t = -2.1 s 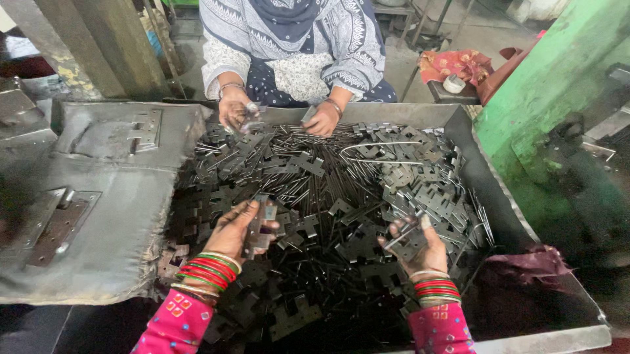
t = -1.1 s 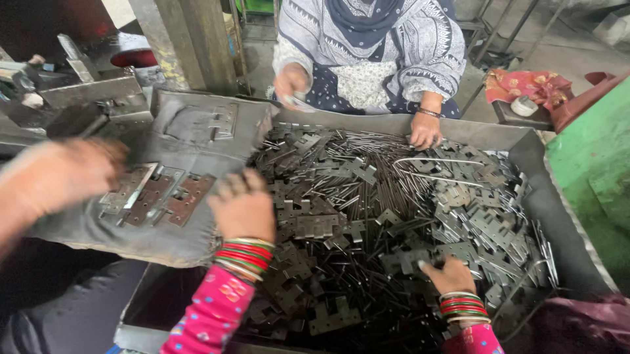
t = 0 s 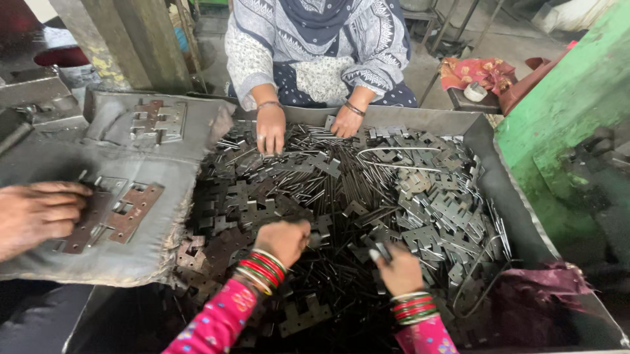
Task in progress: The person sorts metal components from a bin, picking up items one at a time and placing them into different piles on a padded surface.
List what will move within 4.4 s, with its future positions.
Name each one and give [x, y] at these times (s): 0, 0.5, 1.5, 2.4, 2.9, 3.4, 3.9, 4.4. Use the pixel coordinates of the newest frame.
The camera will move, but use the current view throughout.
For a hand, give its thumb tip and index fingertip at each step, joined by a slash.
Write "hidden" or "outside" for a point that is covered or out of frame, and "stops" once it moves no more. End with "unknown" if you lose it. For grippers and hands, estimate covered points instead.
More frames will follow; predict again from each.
steel hinge leaf: [315, 233] [334, 243] hidden [100, 207] [100, 207] hidden hidden hidden
steel hinge leaf: [378, 247] [381, 267] hidden hidden hidden hidden hidden hidden
steel hinge leaf: hidden hidden hidden [333, 257] [339, 261] [270, 213] [91, 213] hidden
steel hinge leaf: hidden hidden [396, 259] [394, 263] [373, 279] hidden hidden hidden
steel hinge leaf: hidden hidden hidden hidden hidden hidden [383, 262] [461, 289]
left hand: [299, 243]/[299, 237] [342, 254]/[336, 238] [211, 183]/[207, 176] [318, 234]/[333, 257] [348, 276]/[349, 260] [265, 234]/[264, 215] [173, 198]/[152, 172] [274, 265]/[273, 256]
right hand: [372, 251]/[382, 246] [387, 252]/[375, 251] [387, 269]/[395, 254] [380, 270]/[388, 260] [381, 262]/[368, 262] [382, 266]/[391, 251] [387, 270]/[396, 253] [505, 268]/[465, 255]

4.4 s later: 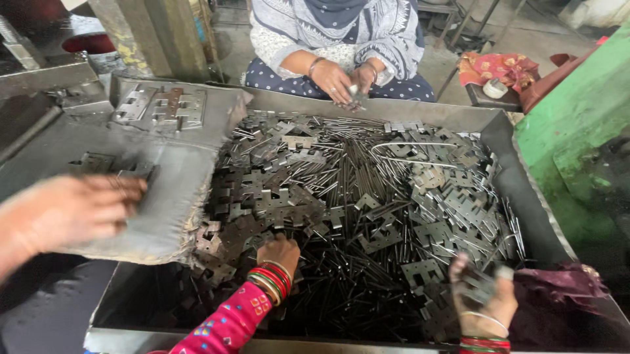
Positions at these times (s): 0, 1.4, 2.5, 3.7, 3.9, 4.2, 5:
steel hinge leaf: [476, 286] [356, 261] [136, 188] [136, 188] [136, 188] hidden hidden
steel hinge leaf: hidden hidden hidden [294, 236] [337, 245] [352, 253] [136, 180]
steel hinge leaf: hidden hidden [426, 246] [425, 284] [382, 273] [358, 264] hidden
left hand: [286, 254]/[285, 246] [345, 275]/[345, 256] [301, 250]/[300, 250] [285, 246]/[283, 236] [330, 254]/[331, 237] [331, 267]/[334, 253] [274, 215]/[274, 214]
right hand: [520, 272]/[478, 257] [365, 263]/[355, 255] [447, 247]/[433, 244] [429, 255]/[424, 251] [386, 260]/[373, 253] [363, 273]/[361, 252] [410, 265]/[413, 247]

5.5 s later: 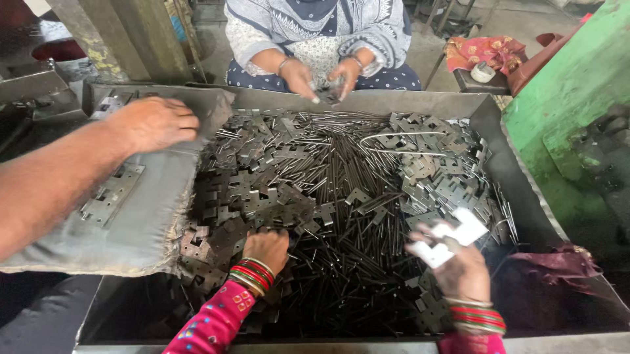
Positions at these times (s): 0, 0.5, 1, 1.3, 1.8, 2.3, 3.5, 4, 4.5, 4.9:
rusty hinge leaf: hidden [282, 240] [313, 235] [324, 253] [152, 166] [101, 200] [101, 200] [101, 200] [101, 200] hidden
steel hinge leaf: [448, 238] [324, 238] [382, 253] [352, 248] hidden hidden hidden hidden hidden hidden
steel hinge leaf: hidden hidden hidden hidden hidden hidden [307, 229] [306, 228] [76, 194] [76, 194]
steel hinge leaf: hidden hidden hidden hidden [438, 214] [462, 241] [381, 262] hidden hidden hidden
rusty hinge leaf: hidden hidden hidden hidden hidden hidden hidden hidden [203, 162] [125, 165]
steel hinge leaf: hidden hidden hidden hidden hidden hidden hidden hidden [413, 287] [395, 275]
left hand: [283, 251]/[279, 241] [283, 237]/[288, 230] [314, 229]/[319, 225] [317, 261]/[323, 247] [145, 187]/[141, 186] [255, 235]/[255, 235] [315, 232]/[318, 231] [292, 229]/[301, 218] [187, 197]/[188, 177] [114, 166]/[94, 152]
right hand: [451, 243]/[436, 223] [332, 249]/[331, 235] [391, 239]/[387, 234] [344, 250]/[351, 239] [426, 223]/[436, 219] [470, 258]/[460, 244] [394, 248]/[381, 244] [416, 284]/[412, 267] [420, 287]/[424, 273] [418, 278]/[415, 265]

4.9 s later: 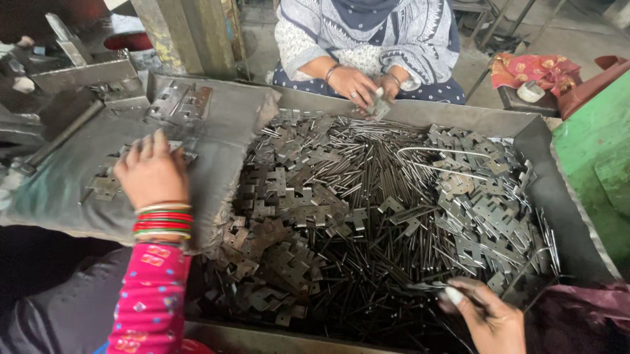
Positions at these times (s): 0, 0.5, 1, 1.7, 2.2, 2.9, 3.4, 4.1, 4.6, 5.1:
rusty hinge leaf: [181, 154] [165, 185] [165, 185] hidden hidden hidden hidden hidden hidden hidden
rusty hinge leaf: hidden hidden [310, 227] [364, 266] [289, 178] [173, 180] hidden hidden hidden hidden
steel hinge leaf: [429, 288] [513, 310] [372, 258] [422, 289] hidden hidden hidden hidden hidden hidden
steel hinge leaf: hidden hidden hidden hidden hidden hidden hidden [374, 294] [377, 281] [203, 155]
steel hinge leaf: hidden hidden hidden hidden hidden [490, 290] [428, 275] [476, 269] [385, 281] hidden
left hand: [175, 153]/[160, 139] [280, 234]/[279, 236] [318, 226]/[318, 220] [374, 261]/[369, 250] [276, 205]/[276, 187] [319, 251]/[311, 245] [311, 258]/[302, 244] [360, 290]/[363, 273] [390, 290]/[379, 265] [194, 174]/[196, 157]
right hand: [454, 294]/[451, 281] [533, 300]/[516, 288] [370, 260]/[378, 259] [428, 280]/[410, 273] [454, 301]/[473, 303] [499, 285]/[487, 274] [412, 277]/[420, 270] [474, 258]/[469, 254] [390, 267]/[369, 276] [457, 308]/[472, 292]

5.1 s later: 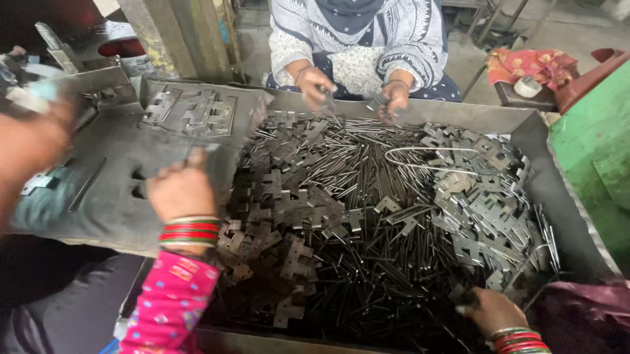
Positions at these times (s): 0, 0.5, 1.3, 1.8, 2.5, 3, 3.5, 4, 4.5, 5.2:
steel hinge leaf: [201, 153] [168, 183] [168, 183] [168, 183] hidden hidden hidden hidden hidden hidden
steel hinge leaf: hidden hidden [346, 229] [341, 225] [338, 217] [204, 159] [142, 179] stops
steel hinge leaf: hidden [468, 287] [391, 249] [438, 285] hidden hidden hidden hidden hidden hidden
steel hinge leaf: hidden hidden hidden hidden hidden hidden hidden [328, 269] [325, 213] [247, 151]
steel hinge leaf: hidden hidden hidden hidden hidden [466, 247] [499, 285] [379, 265] [454, 263] hidden
left hand: [192, 173]/[195, 156] [311, 237]/[307, 238] [334, 227]/[335, 228] [333, 236]/[331, 212] [326, 227]/[327, 213] [216, 169]/[194, 155] [305, 260]/[302, 253] [333, 276]/[329, 259] [311, 228]/[319, 204] [237, 181]/[234, 166]
right hand: [456, 301]/[472, 286] [464, 284]/[477, 271] [392, 260]/[396, 248] [435, 263]/[421, 257] [449, 250]/[467, 246] [472, 241]/[479, 238] [550, 274]/[514, 266] [389, 275]/[387, 266] [449, 248]/[444, 243] [477, 279]/[505, 275]

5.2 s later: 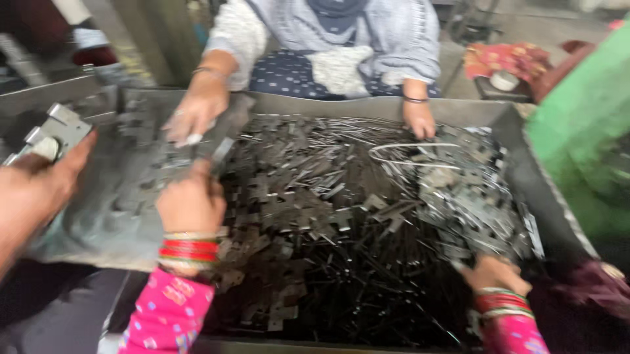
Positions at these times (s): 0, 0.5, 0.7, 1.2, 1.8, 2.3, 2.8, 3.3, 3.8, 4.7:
steel hinge leaf: [219, 155] [165, 180] [144, 191] hidden hidden hidden hidden hidden hidden hidden
steel hinge leaf: hidden hidden hidden hidden [295, 203] [354, 270] [199, 167] hidden hidden hidden
steel hinge leaf: hidden [465, 256] [466, 255] [384, 274] [449, 270] [386, 280] hidden hidden hidden hidden
steel hinge leaf: hidden hidden hidden hidden hidden hidden hidden hidden [487, 269] [434, 279]
left hand: [210, 187]/[206, 171] [181, 170]/[176, 162] [297, 261]/[285, 256] [299, 277]/[293, 255] [279, 221]/[287, 193] [343, 281]/[346, 257] [190, 199]/[184, 186] [128, 176]/[121, 162] [298, 300]/[290, 284] [313, 306]/[308, 284]
right hand: [457, 267]/[483, 262] [453, 265]/[471, 263] [479, 247]/[470, 240] [372, 278]/[384, 266] [454, 249]/[447, 244] [377, 285]/[378, 263] [446, 269]/[454, 254] [469, 314]/[468, 292] [509, 272]/[514, 262] [429, 288]/[430, 276]

